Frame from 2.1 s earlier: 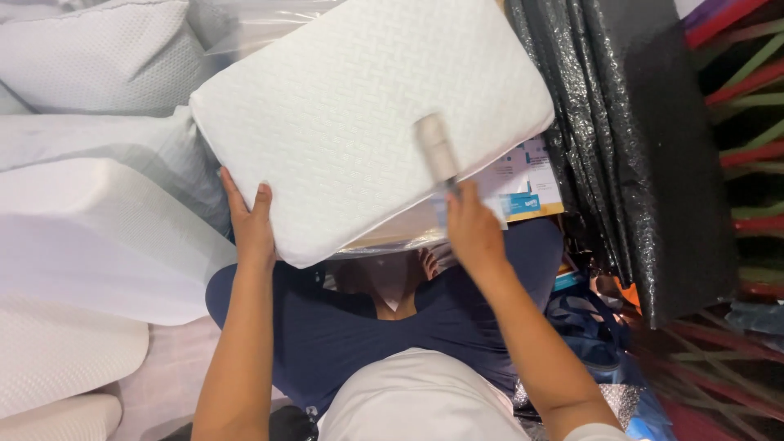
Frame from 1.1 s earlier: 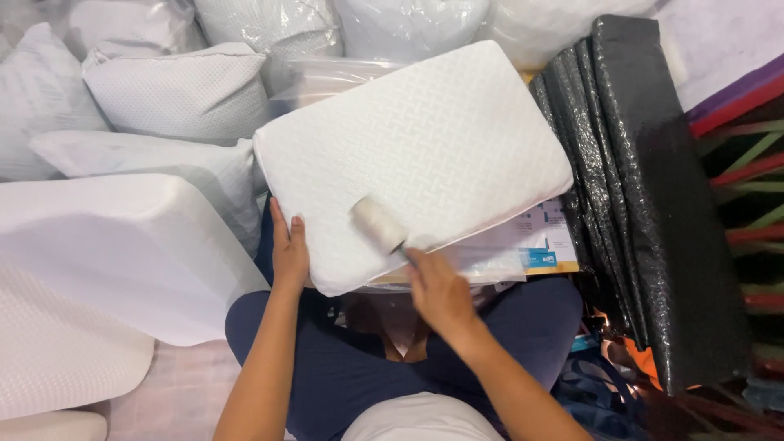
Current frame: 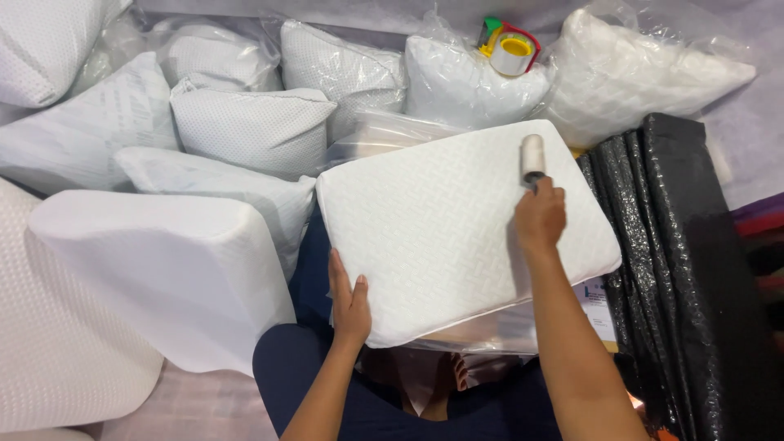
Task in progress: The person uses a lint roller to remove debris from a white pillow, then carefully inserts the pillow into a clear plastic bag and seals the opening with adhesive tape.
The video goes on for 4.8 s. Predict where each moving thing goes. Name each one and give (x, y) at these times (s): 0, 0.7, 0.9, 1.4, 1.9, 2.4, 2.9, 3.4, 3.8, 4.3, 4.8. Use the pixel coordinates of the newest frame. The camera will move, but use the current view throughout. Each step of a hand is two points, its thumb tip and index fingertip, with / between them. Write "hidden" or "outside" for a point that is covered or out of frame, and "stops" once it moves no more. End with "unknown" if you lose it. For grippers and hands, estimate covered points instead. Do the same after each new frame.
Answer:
white quilted contour pillow: (463, 230) (456, 234) (458, 239) (474, 224) (455, 246) (490, 234) (565, 233) (514, 251) (437, 251) (418, 229) (480, 214)
lint roller: (533, 165) (556, 146) (555, 162) (402, 228) (571, 274) (672, 246) (530, 301) (513, 312) (595, 258) (623, 206) (632, 277)
left hand: (360, 277)/(336, 250) (356, 283)/(331, 256) (354, 283)/(331, 255) (340, 264)/(323, 257) (347, 250)/(355, 249) (430, 263)/(439, 237) (451, 269)/(502, 247) (395, 305)/(441, 271) (353, 295)/(333, 286) (297, 244)/(302, 235) (489, 328)/(524, 258)
right hand: (525, 196)/(529, 186) (554, 174)/(556, 164) (549, 189)/(554, 184) (430, 270)/(430, 256) (544, 303)/(548, 298) (631, 285)/(629, 278) (512, 355)/(522, 338) (521, 380)/(535, 356) (569, 286)/(570, 289) (572, 222)/(586, 232) (569, 290)/(579, 306)

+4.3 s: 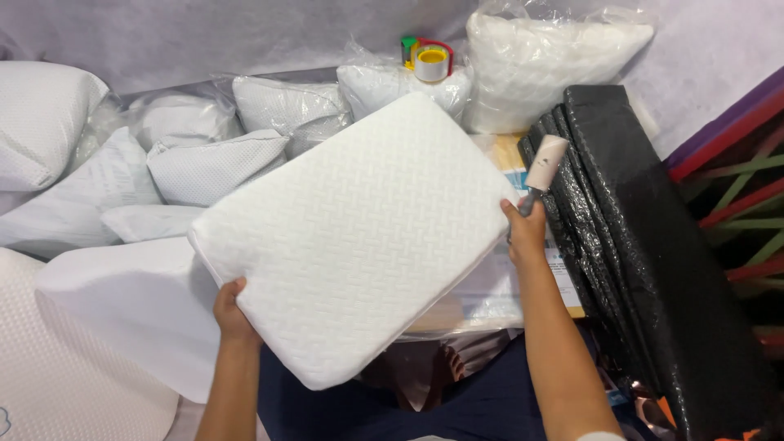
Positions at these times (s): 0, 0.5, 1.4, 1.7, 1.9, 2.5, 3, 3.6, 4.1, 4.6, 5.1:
white quilted contour pillow: (353, 239) (390, 212) (378, 230) (388, 248) (384, 252) (358, 150) (378, 187) (390, 270) (387, 280) (400, 269) (354, 181)
lint roller: (543, 172) (544, 235) (536, 174) (535, 181) (531, 178) (638, 73) (420, 163) (586, 215) (567, 227) (535, 181) (589, 91)
left hand: (239, 278)/(249, 269) (427, 314)/(435, 241) (408, 327)/(422, 290) (294, 250)/(265, 226) (262, 230)/(237, 231) (237, 208)/(178, 178) (275, 248)/(212, 194) (277, 336)/(251, 292) (250, 353)/(243, 323) (270, 255)/(258, 256) (149, 215)/(169, 190)
right hand: (502, 199)/(519, 204) (491, 261)/(505, 274) (516, 200)/(511, 185) (520, 200)/(518, 192) (517, 198)/(515, 191) (578, 121)/(591, 106) (422, 224)/(430, 203) (567, 256)/(564, 246) (556, 277)/(559, 258) (524, 212)/(524, 207) (558, 139)/(566, 136)

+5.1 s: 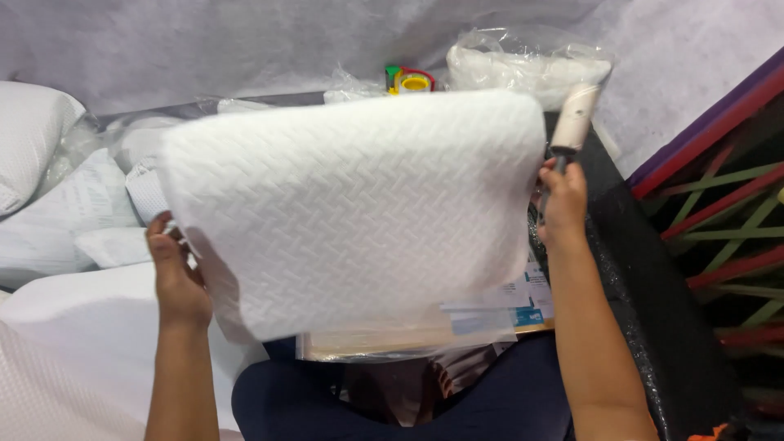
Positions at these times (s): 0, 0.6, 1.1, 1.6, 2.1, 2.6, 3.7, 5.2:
white quilted contour pillow: (355, 208) (397, 281) (401, 295) (390, 304) (387, 321) (387, 307) (404, 315) (387, 313)
lint roller: (571, 129) (554, 264) (449, 262) (474, 257) (471, 272) (338, 208) (290, 127) (290, 127)
clear plastic bag: hidden hidden hidden hidden hidden (356, 198) (375, 205) (388, 206)
left hand: (154, 240)/(173, 215) (313, 331)/(283, 304) (298, 353)/(275, 315) (310, 302)/(293, 271) (344, 272)/(329, 254) (339, 269)/(330, 251) (348, 275)/(339, 251) (326, 298)/(322, 278)
right hand: (545, 171)/(551, 168) (547, 303)/(554, 299) (461, 298)/(468, 282) (482, 294)/(492, 281) (482, 313)/(489, 293) (376, 234)/(365, 219) (395, 215)/(398, 210) (419, 218)/(420, 217)

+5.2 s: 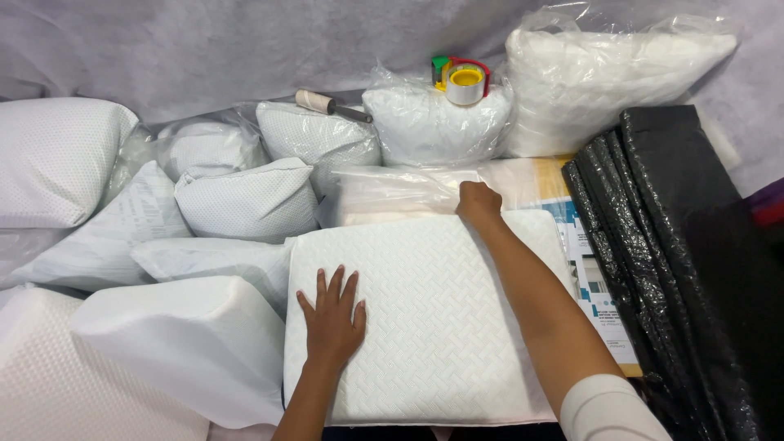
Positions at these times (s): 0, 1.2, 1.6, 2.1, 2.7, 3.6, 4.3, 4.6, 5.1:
white quilted contour pillow: (426, 318) (423, 331) (426, 332) (424, 338) stops
clear plastic bag: (429, 190) (416, 182) (410, 184) (365, 142) (410, 193) (328, 290) (190, 293) (306, 247) (391, 251)
left hand: (360, 301)/(356, 276) (372, 331)/(366, 297) (372, 331)/(365, 297) (365, 321)/(354, 285) (395, 219)/(382, 209) (159, 356)/(167, 347) unknown
right hand: (463, 205)/(465, 204) (462, 130)/(460, 129) (423, 194)/(421, 195) (464, 84)/(454, 88) (469, 169)/(472, 160) (446, 245)/(454, 202) (433, 206)/(420, 223) (476, 160)/(463, 164) (465, 217)/(479, 188)

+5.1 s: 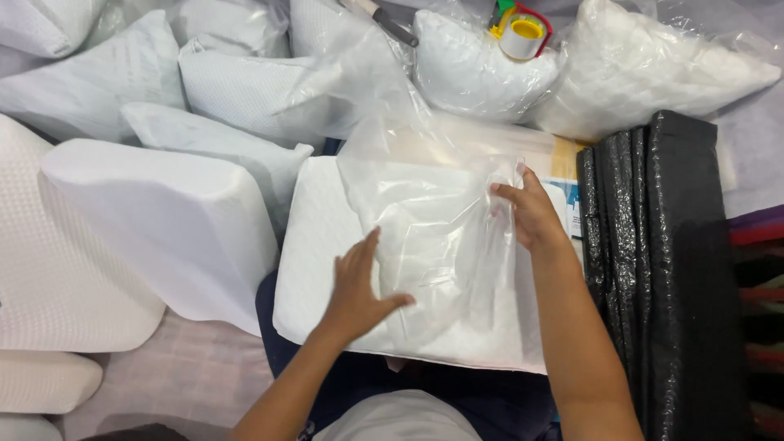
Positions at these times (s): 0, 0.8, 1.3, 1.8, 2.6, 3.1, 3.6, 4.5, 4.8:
clear plastic bag: (410, 202) (414, 179) (428, 178) (362, 125) (356, 196) (374, 167) (364, 158) (347, 168) (340, 170)
left hand: (418, 299)/(377, 226) (360, 253)/(323, 178) (431, 274)/(393, 245) (263, 175)/(246, 138) (287, 286)/(280, 275) (297, 228)/(288, 214) (282, 217)/(273, 200) (249, 250)/(247, 246) (230, 258)/(229, 248)
right hand: (495, 188)/(513, 166) (525, 125)/(513, 128) (489, 109)/(496, 111) (463, 79)/(463, 55) (483, 174)/(491, 167) (524, 224)/(539, 230) (469, 223)/(466, 222) (499, 200)/(493, 189) (480, 198)/(476, 186)

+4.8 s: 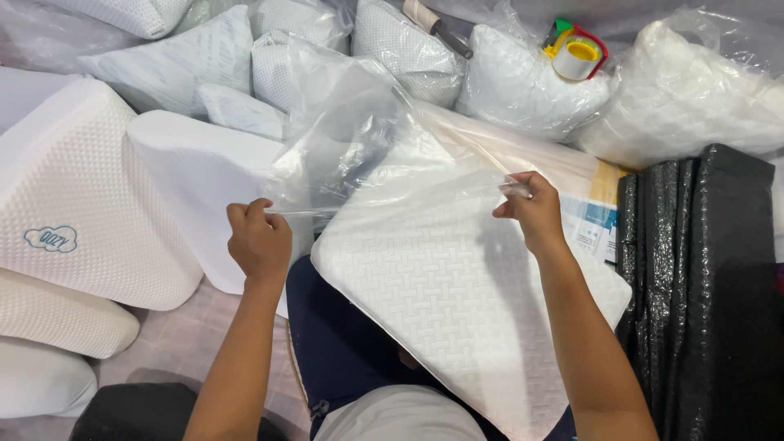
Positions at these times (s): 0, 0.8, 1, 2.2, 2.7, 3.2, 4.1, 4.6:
white quilted contour pillow: (466, 284) (454, 231) (438, 219) (473, 170) (479, 177) (505, 174) (482, 223) (440, 266)
clear plastic bag: (380, 147) (415, 100) (427, 86) (450, 70) (449, 69) (456, 63) (438, 126) (421, 195)
left hand: (266, 216)/(267, 207) (314, 111)/(315, 107) (310, 62)/(312, 62) (340, 45)/(336, 39) (333, 64)/(337, 41) (336, 45)/(341, 54) (316, 148)/(332, 160) (295, 275)/(307, 284)
right hand: (511, 193)/(509, 181) (524, 175)/(522, 176) (518, 186)/(512, 189) (539, 144)/(540, 141) (561, 126)/(550, 131) (580, 116)/(552, 119) (539, 187)/(523, 181) (516, 285)/(503, 272)

